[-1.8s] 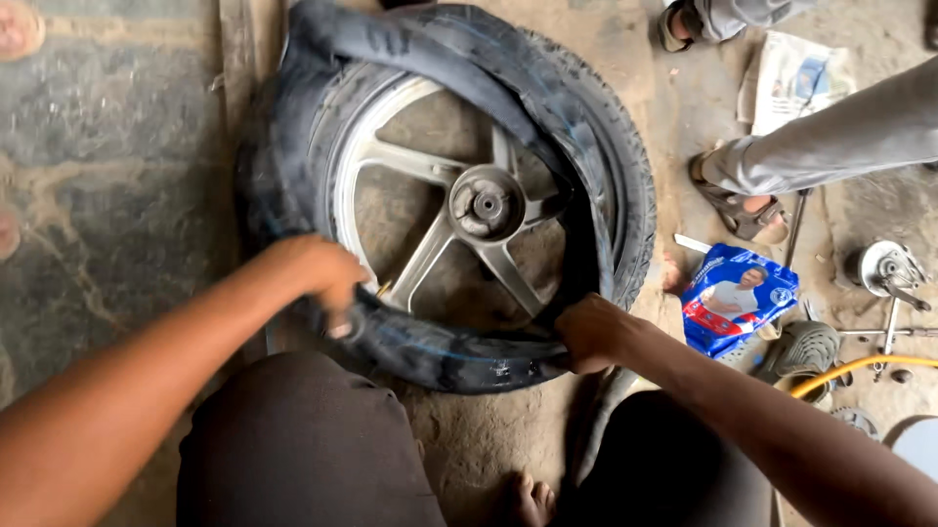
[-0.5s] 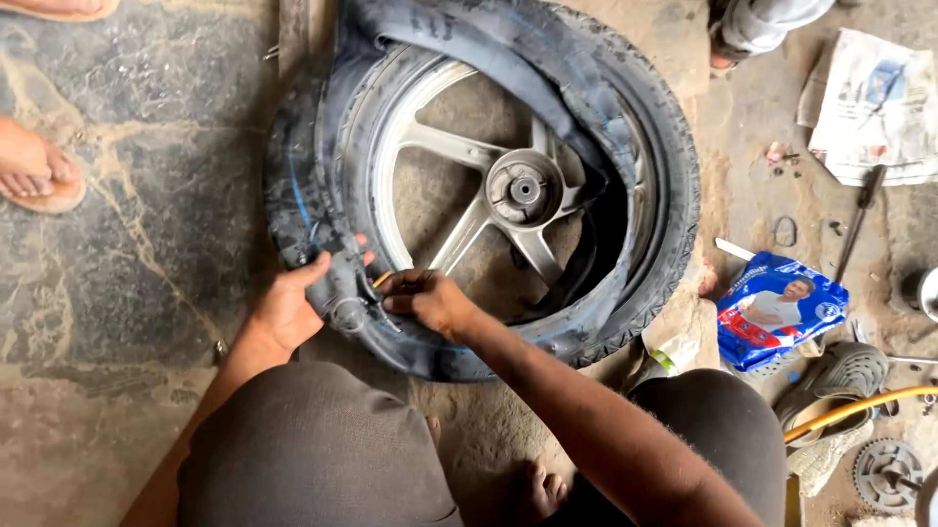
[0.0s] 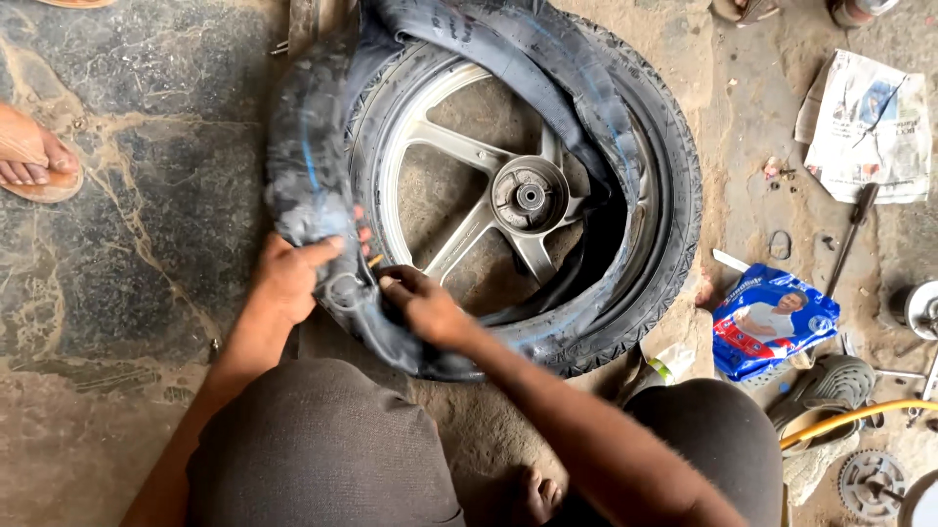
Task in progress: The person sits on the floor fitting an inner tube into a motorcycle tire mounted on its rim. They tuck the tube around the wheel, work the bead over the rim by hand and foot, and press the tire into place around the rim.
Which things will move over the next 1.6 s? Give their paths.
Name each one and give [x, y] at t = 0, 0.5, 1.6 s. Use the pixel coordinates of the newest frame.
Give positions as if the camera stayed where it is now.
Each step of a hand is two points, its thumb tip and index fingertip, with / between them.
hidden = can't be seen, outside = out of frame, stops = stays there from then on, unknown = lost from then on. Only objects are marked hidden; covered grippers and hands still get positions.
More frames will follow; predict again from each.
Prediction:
black rubber inner tube: [484, 47] [500, 30] [508, 102]
left hand: [344, 240]/[351, 210] [265, 86]/[303, 83] [366, 273]/[351, 267]
right hand: [386, 278]/[384, 273] [494, 376]/[478, 341] [569, 376]/[563, 349]

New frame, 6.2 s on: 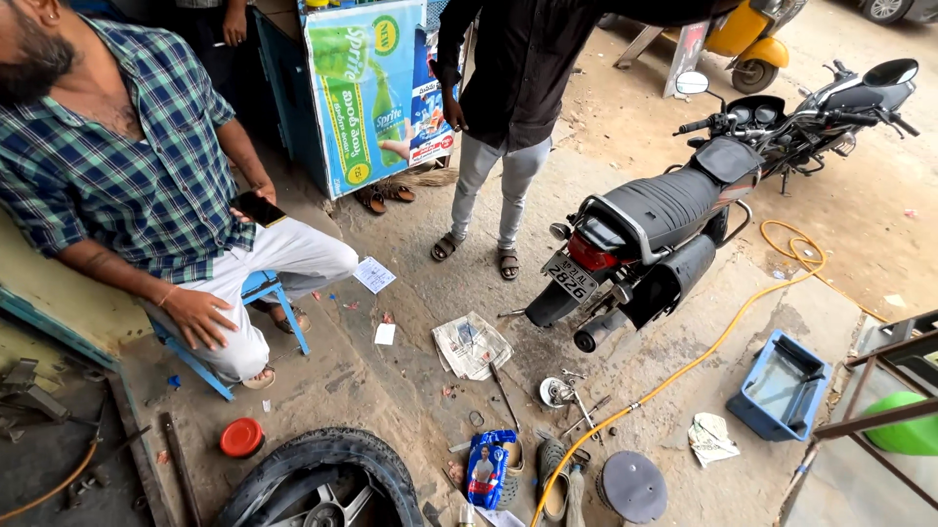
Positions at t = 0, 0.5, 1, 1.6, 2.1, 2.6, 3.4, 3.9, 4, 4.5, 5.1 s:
black rubber inner tube: [315, 454] [315, 454] [315, 454] [315, 454] [315, 454] [278, 494] [290, 501] [295, 501] [299, 501] [306, 502] [312, 498]
motorcycle wheel with tire: [325, 515] [325, 515] [325, 515] [325, 515] [325, 515] [325, 515] [318, 521] outside outside outside outside

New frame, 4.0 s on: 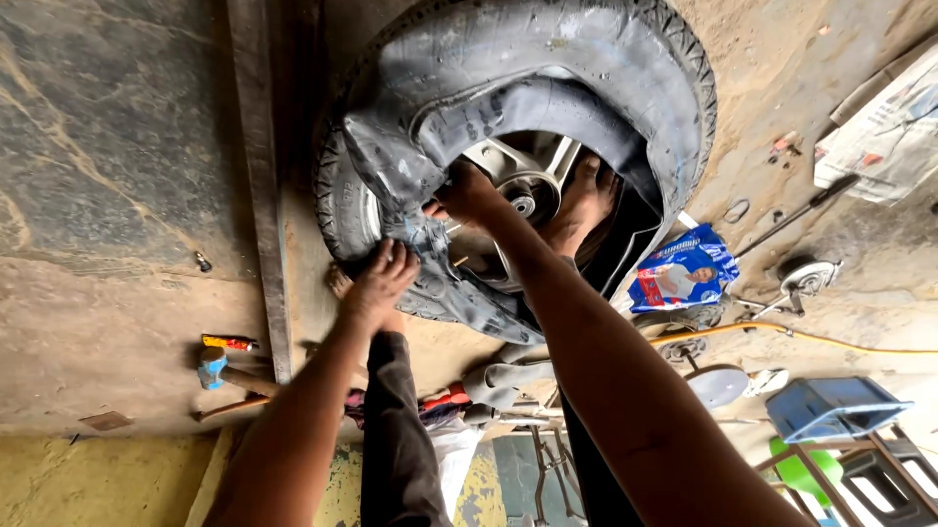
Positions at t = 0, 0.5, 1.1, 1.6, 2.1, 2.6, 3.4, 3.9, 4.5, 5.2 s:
black rubber inner tube: [525, 73] [536, 67] [554, 55] [545, 64] [536, 61] [514, 91] [528, 83] [544, 59] [535, 92] [601, 75]
motorcycle wheel with tire: [522, 203] [523, 199] [525, 200] [528, 200] [532, 192] [535, 213] [551, 218] [550, 196] [547, 223] [566, 211]
left hand: [379, 280]/[411, 255] [401, 278]/[421, 259] [390, 305]/[399, 283] [423, 301]/[418, 302] [427, 313]/[422, 293] [490, 362]/[490, 345] [508, 369]/[508, 353] [506, 350]/[502, 340] [440, 297]/[376, 307] [414, 292]/[358, 274]
right hand: [436, 186]/[438, 181] [436, 189]/[434, 185] [426, 215]/[418, 200] [395, 273]/[393, 272] [499, 334]/[502, 283] [532, 332]/[532, 313] [505, 288]/[492, 283] [475, 321]/[465, 312] [421, 290]/[426, 275] [447, 271]/[444, 228]

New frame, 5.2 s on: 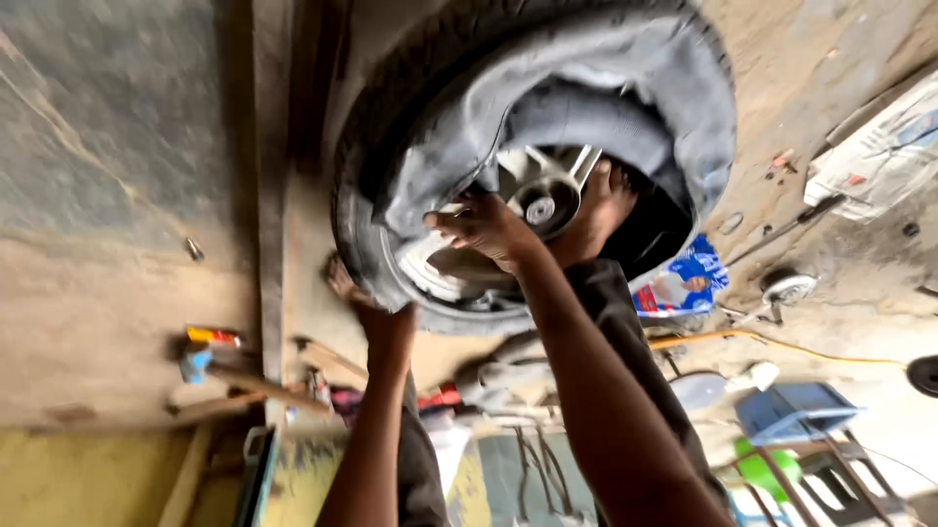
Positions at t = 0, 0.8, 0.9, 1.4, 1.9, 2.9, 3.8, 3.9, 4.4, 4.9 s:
black rubber inner tube: [564, 81] [595, 139] [593, 146] [579, 147] [566, 137] [563, 131] [559, 136] [566, 132] [563, 145] [569, 146]
motorcycle wheel with tire: [541, 209] [519, 234] [519, 234] [505, 235] [525, 221] [520, 218] [518, 221] [520, 216] [518, 231] [522, 228]
left hand: [396, 294]/[341, 278] [383, 260]/[384, 247] [376, 320]/[382, 308] [390, 316]/[385, 311] [408, 294]/[406, 290] [408, 313]/[398, 302] [410, 295]/[353, 296] [408, 301]/[355, 297] [407, 308]/[341, 298] [408, 311]/[339, 300]
right hand: [428, 272]/[424, 230] [411, 210]/[407, 211] [413, 208]/[409, 215] [406, 216]/[390, 222] [396, 272]/[381, 243] [454, 336]/[453, 318] [415, 302]/[422, 305] [417, 302]/[427, 308] [435, 300]/[431, 311] [475, 279]/[438, 279]

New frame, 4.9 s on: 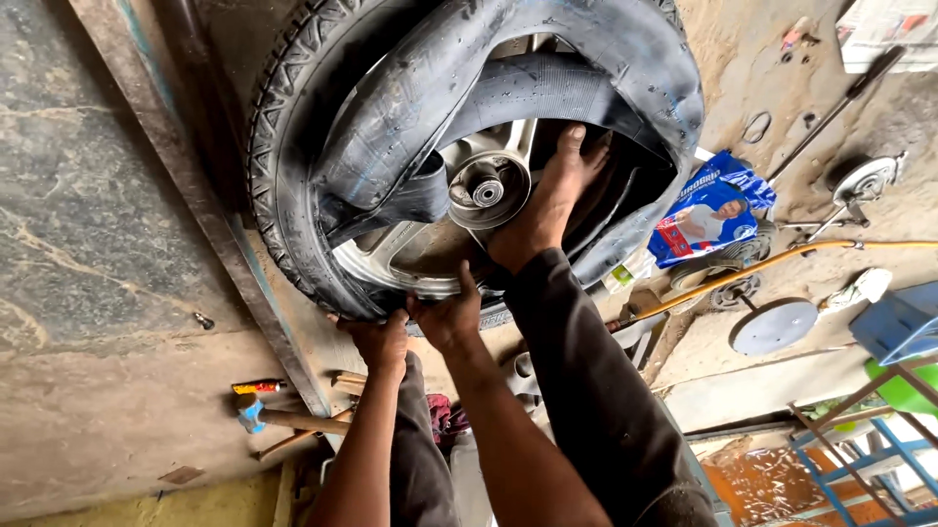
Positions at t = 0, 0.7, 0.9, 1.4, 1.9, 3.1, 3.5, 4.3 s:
black rubber inner tube: [513, 81] [511, 81] [532, 92] [517, 84] [498, 48] [425, 266] [403, 227] [403, 269]
motorcycle wheel with tire: [488, 192] [487, 177] [496, 202] [484, 198] [475, 171] [441, 275] stops
left hand: [398, 309]/[333, 314] [397, 296]/[346, 294] [400, 306]/[352, 295] [409, 313]/[350, 319] [407, 295]/[350, 300] [272, 320]/[262, 310] [358, 350]/[345, 309] [486, 348]/[473, 304]
right hand: [453, 261]/[417, 270] [461, 250]/[431, 255] [471, 279]/[440, 269] [444, 262]/[420, 272] [442, 255]/[430, 254] [524, 253]/[527, 222] [430, 305]/[429, 263] [384, 329]/[406, 258]

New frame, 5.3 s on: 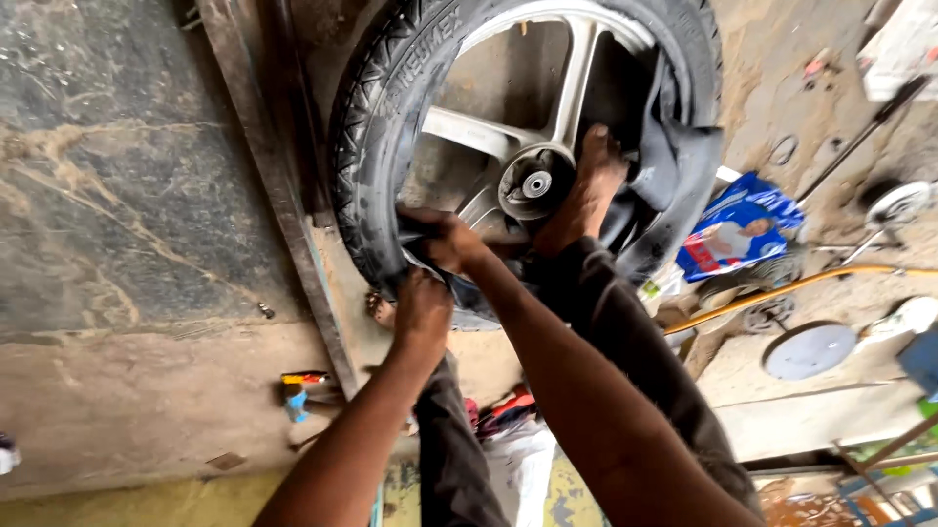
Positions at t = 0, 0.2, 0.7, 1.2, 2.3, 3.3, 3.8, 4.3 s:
black rubber inner tube: [652, 205] [667, 212] [659, 198] [680, 195] [691, 190] [447, 246] [438, 216] [439, 212]
motorcycle wheel with tire: [536, 183] [546, 190] [534, 179] [551, 181] [559, 184] [512, 178] [512, 178] [536, 177]
left hand: [427, 301]/[425, 297] [438, 308]/[436, 299] [436, 301]/[433, 307] [442, 289]/[439, 290] [448, 279]/[450, 254] [481, 305]/[480, 282] [475, 289]/[465, 266] [446, 242]/[436, 222]
right hand: [427, 242]/[417, 204] [406, 250]/[385, 228] [419, 145]/[421, 89] [425, 114]/[443, 91] [390, 160]/[404, 127] [442, 270]/[439, 246] [395, 265]/[453, 192] [452, 252]/[462, 196]

